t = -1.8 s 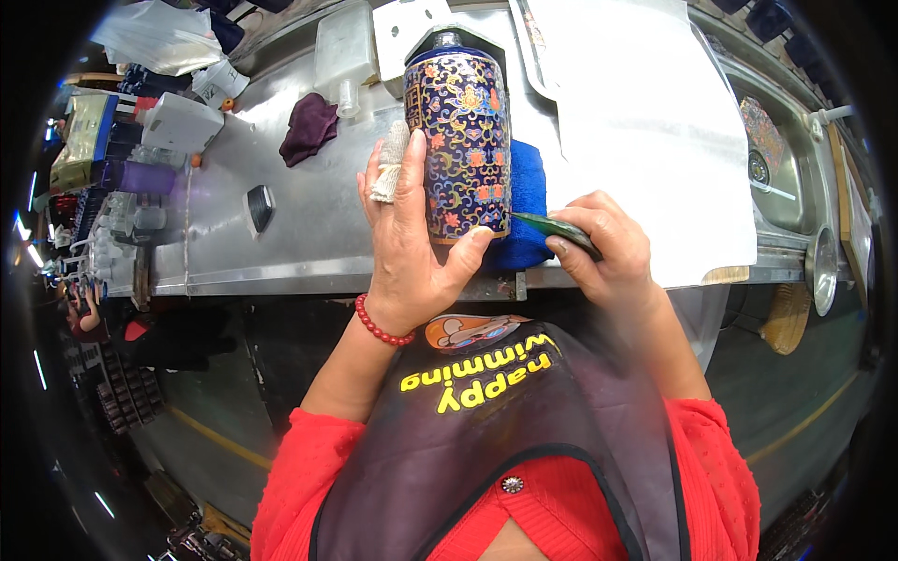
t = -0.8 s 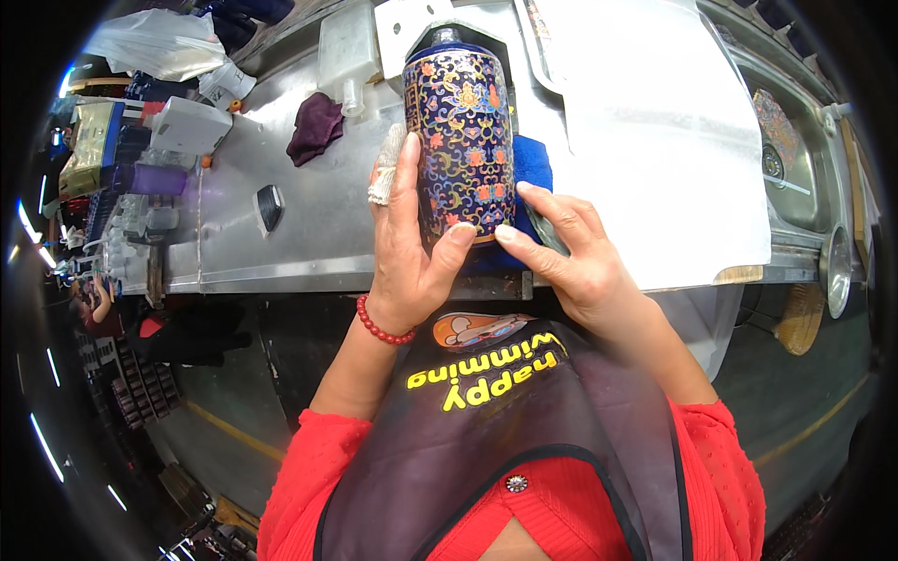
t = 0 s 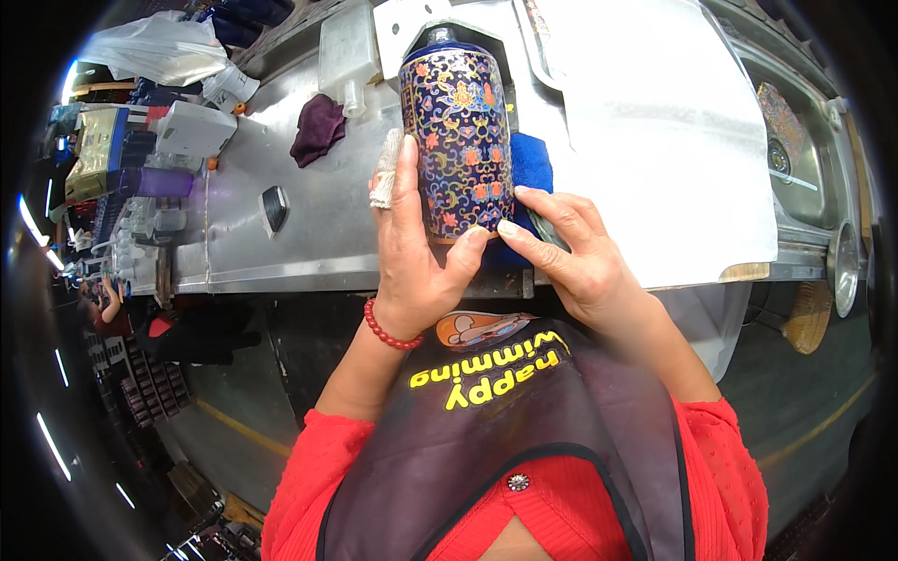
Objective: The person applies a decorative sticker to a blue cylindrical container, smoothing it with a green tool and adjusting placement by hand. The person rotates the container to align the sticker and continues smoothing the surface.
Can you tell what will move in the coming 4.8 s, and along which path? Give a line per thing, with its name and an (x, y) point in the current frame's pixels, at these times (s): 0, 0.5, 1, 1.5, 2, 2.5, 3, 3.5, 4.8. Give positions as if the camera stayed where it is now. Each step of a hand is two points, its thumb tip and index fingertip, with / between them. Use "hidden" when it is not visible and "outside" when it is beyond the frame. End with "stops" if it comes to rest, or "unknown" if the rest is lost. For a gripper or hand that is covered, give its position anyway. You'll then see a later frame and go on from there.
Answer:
green scraper card: (544, 230) (547, 227) (537, 244) (526, 262) (545, 233) (506, 233) (556, 191) (433, 113) (543, 124)
left hand: (480, 231)/(407, 141) (494, 239)/(414, 143) (493, 242)/(406, 156) (486, 241)/(409, 151) (484, 248)/(435, 140) (454, 228)/(422, 150) (487, 246)/(411, 157) (491, 263)/(407, 156) (455, 165)/(419, 76)
right hand: (545, 256)/(506, 224) (544, 252)/(514, 211) (558, 244)/(538, 203) (544, 269)/(542, 256) (532, 242)/(539, 222) (531, 261)/(517, 242) (551, 200)/(549, 181) (441, 85)/(443, 72) (530, 109)/(541, 111)

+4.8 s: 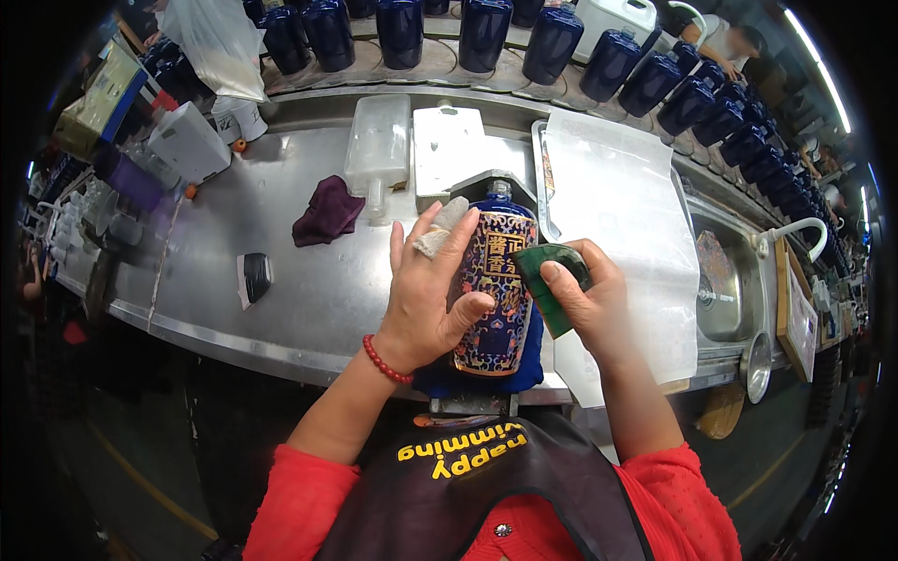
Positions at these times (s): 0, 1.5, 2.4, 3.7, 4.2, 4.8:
green scraper card: (551, 280) (563, 235) (564, 267) (528, 179) (512, 169) (486, 327)
left hand: (500, 311)/(470, 214) (487, 373)/(437, 281) (548, 310)/(544, 210) (491, 277)/(474, 206) (471, 315)/(427, 220) (476, 356)/(435, 281)
right hand: (547, 268)/(549, 268) (562, 215)/(557, 211) (573, 245)/(566, 243) (519, 182)/(510, 164) (504, 185)/(505, 168) (505, 335)/(501, 318)

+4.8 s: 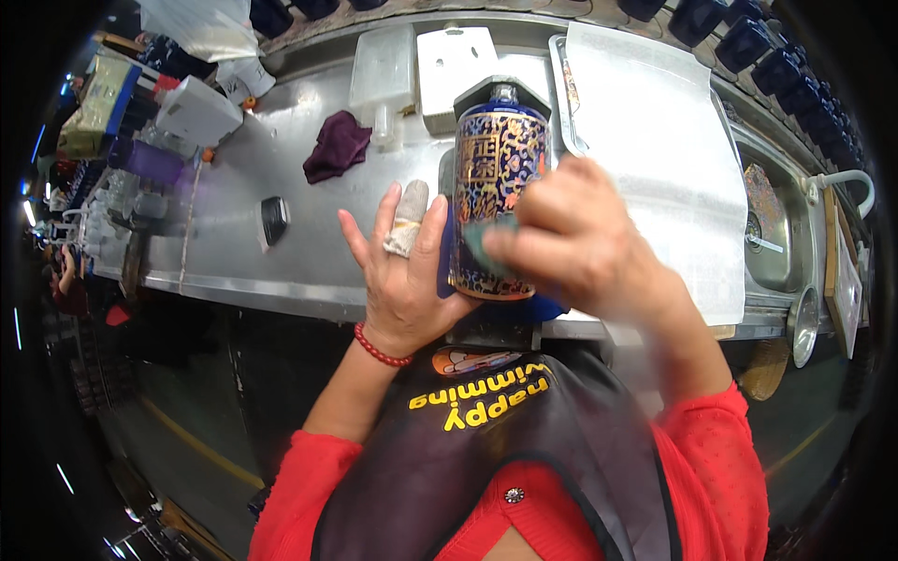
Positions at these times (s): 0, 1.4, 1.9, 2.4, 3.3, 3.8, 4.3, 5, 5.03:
green scraper card: (490, 243) (572, 266) (569, 293) (563, 270) (564, 276) (562, 278) (499, 162) (590, 252) (594, 251)
left hand: (494, 281)/(439, 197) (468, 274)/(447, 197) (490, 294)/(436, 200) (515, 310)/(474, 226) (518, 249)/(461, 130) (512, 229)/(469, 111) (502, 310)/(449, 198) (495, 282)/(449, 198) (496, 281)/(450, 197)
right hand: (515, 252)/(505, 230) (564, 264)/(573, 256) (556, 303)/(558, 282) (555, 258)/(562, 251) (557, 266)/(565, 256) (555, 268)/(562, 259) (523, 195)/(507, 173) (581, 248)/(592, 226) (586, 245)/(596, 226)

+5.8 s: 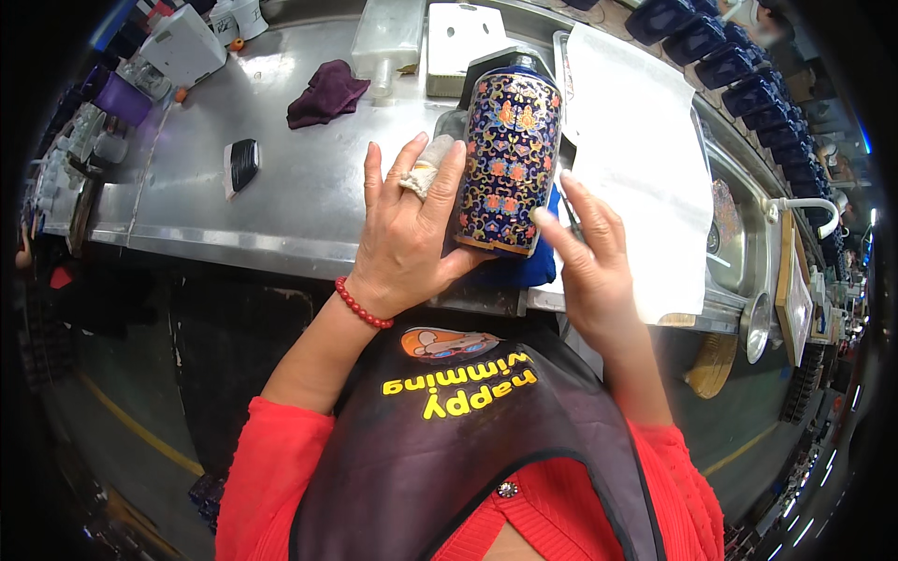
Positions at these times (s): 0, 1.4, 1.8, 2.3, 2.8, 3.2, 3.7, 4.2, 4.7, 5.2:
green scraper card: (571, 217) (562, 242) (562, 218) (573, 147) (570, 121) stops
left hand: (493, 251)/(462, 143) (499, 259)/(449, 153) stops
right hand: (561, 250)/(536, 209) (542, 266)/(515, 232) (542, 245)/(518, 200) (532, 183)/(526, 120) (529, 158)/(533, 95) (527, 154)/(528, 92) (529, 154)/(535, 91) stops

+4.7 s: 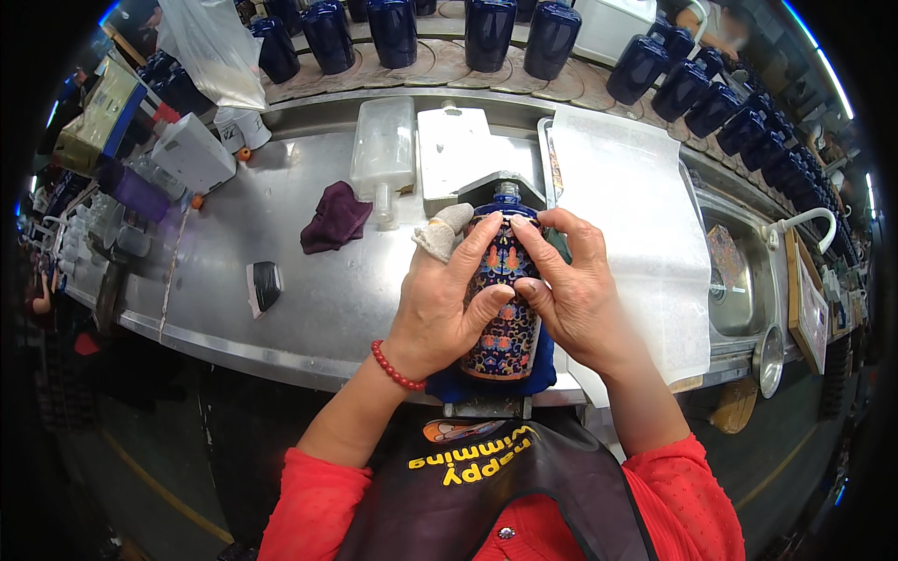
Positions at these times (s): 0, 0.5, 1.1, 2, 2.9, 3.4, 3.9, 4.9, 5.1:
green scraper card: (557, 244) (557, 243) (560, 243) (560, 243) (553, 186) (559, 182) (570, 202) (560, 210) (563, 207)
left hand: (518, 295)/(496, 216) (520, 293)/(497, 215) (519, 283)/(496, 212) (516, 274)/(495, 213) (484, 228)/(481, 214) (482, 234)/(487, 209) (486, 246)/(498, 220) (485, 250)/(496, 216) (494, 252)/(497, 213)
right hand: (516, 283)/(519, 223) (514, 283)/(522, 218) (518, 285)/(526, 218) (520, 288)/(526, 219) (536, 190)/(518, 164) (546, 179)/(526, 157) (558, 196)/(547, 176) (555, 211)/(541, 181) (557, 207)/(545, 175)

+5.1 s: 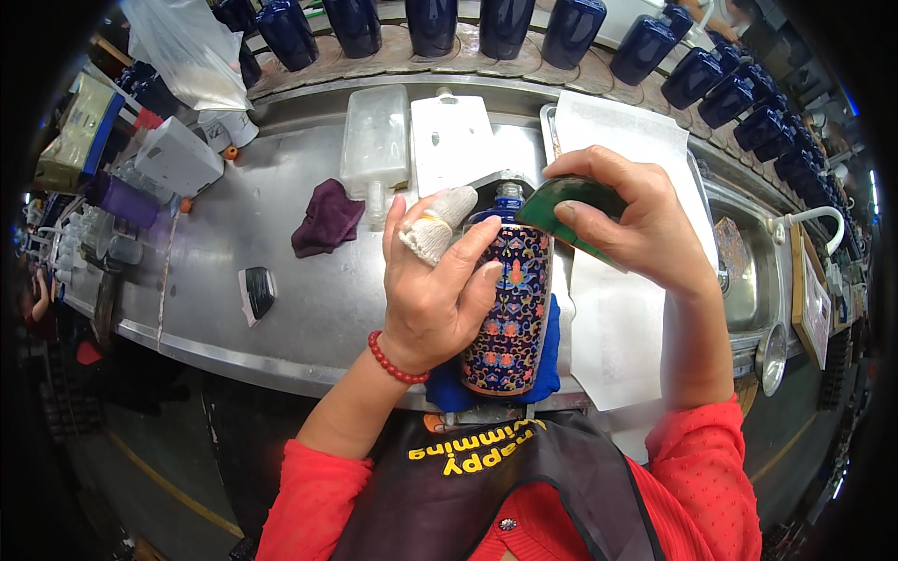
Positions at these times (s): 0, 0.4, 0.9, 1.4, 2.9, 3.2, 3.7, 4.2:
green scraper card: (571, 215) (570, 202) (499, 326) (540, 360) (562, 361) stops
left hand: (496, 263)/(498, 220) (517, 286)/(490, 194) (468, 293)/(430, 206) (464, 385)/(444, 302) (500, 404)/(495, 368) (505, 404)/(501, 370) (495, 402)/(488, 367) (515, 409)/(513, 366)
right hand: (564, 214)/(552, 178) (567, 204)/(571, 176) (523, 340)/(504, 337) (548, 385)/(539, 373) (557, 357)/(561, 351) stops

